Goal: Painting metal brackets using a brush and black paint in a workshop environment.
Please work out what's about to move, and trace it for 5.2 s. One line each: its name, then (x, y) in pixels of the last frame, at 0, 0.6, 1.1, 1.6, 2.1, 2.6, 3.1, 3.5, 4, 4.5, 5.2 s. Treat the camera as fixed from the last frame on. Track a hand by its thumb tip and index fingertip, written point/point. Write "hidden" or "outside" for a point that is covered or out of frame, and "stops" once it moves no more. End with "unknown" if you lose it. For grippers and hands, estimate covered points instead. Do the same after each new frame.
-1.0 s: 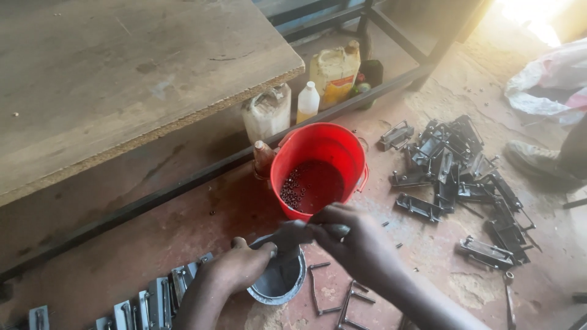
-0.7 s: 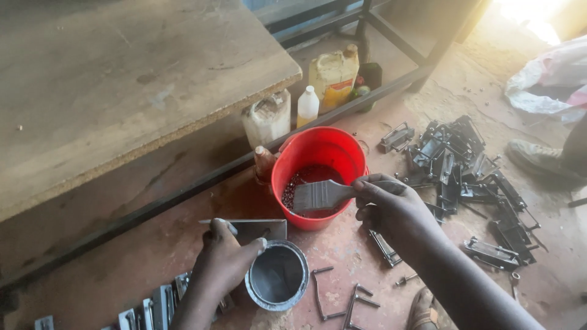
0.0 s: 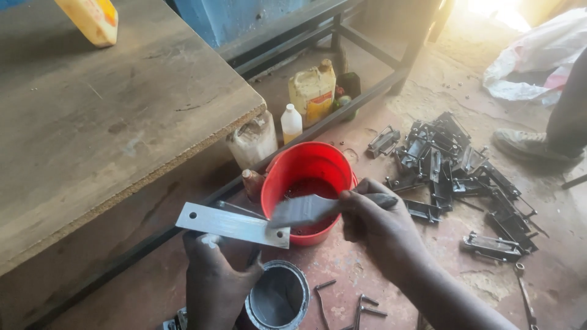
flat paintbrush: (323, 208) (331, 217) (327, 206) (305, 219) (294, 234) (334, 205) (372, 238) (399, 261) (427, 286) (401, 278) (394, 308)
grey metal angle bracket with holes: (233, 225) (214, 225) (214, 230) (252, 249) (265, 273) (250, 273) (242, 243) (237, 229) (239, 233) (296, 238) (299, 250)
bent metal strap with two bolts: (322, 307) (322, 307) (322, 307) (322, 307) (322, 307) (322, 307) (322, 307) (328, 294) (331, 275) (339, 216) (307, 244)
left hand: (263, 260)/(219, 239) (246, 251)/(201, 241) (219, 239)/(208, 252) (257, 254)/(251, 262) (267, 257)/(246, 301) (248, 260)/(252, 290) (235, 234)/(242, 271) (235, 227)/(236, 269) (265, 269)/(221, 244) (312, 282)/(281, 253) (309, 294)/(281, 268)
right hand: (342, 194)/(353, 208) (347, 206)/(352, 215) (341, 192)/(341, 197) (329, 200)/(317, 207) (303, 226)/(300, 229) (344, 182)/(343, 202) (331, 286)/(334, 294) (334, 305)/(336, 308) (380, 259)/(368, 257) (358, 222)/(355, 221) (335, 250)/(333, 254)

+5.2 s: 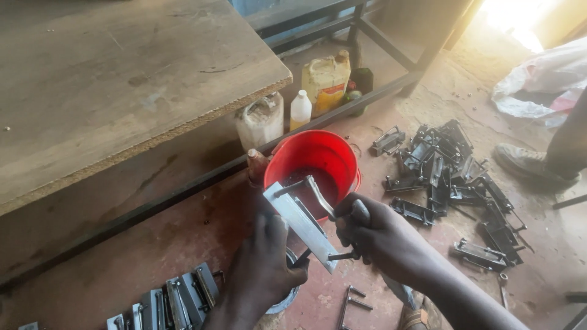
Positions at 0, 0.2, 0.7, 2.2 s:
flat paintbrush: (394, 283) (394, 279) (358, 220) (408, 280)
grey metal angle bracket with holes: (302, 225) (305, 227) (316, 235) (311, 231)
bent metal strap with two bolts: (326, 207) (328, 206) (337, 227) (312, 224)
left hand: (307, 268)/(283, 240) (309, 267)/(284, 240) (314, 279)/(295, 240) (316, 271)/(289, 242)
right hand: (342, 225)/(340, 229) (343, 222)/(338, 226) (356, 236)/(322, 181) (319, 232)/(316, 216)

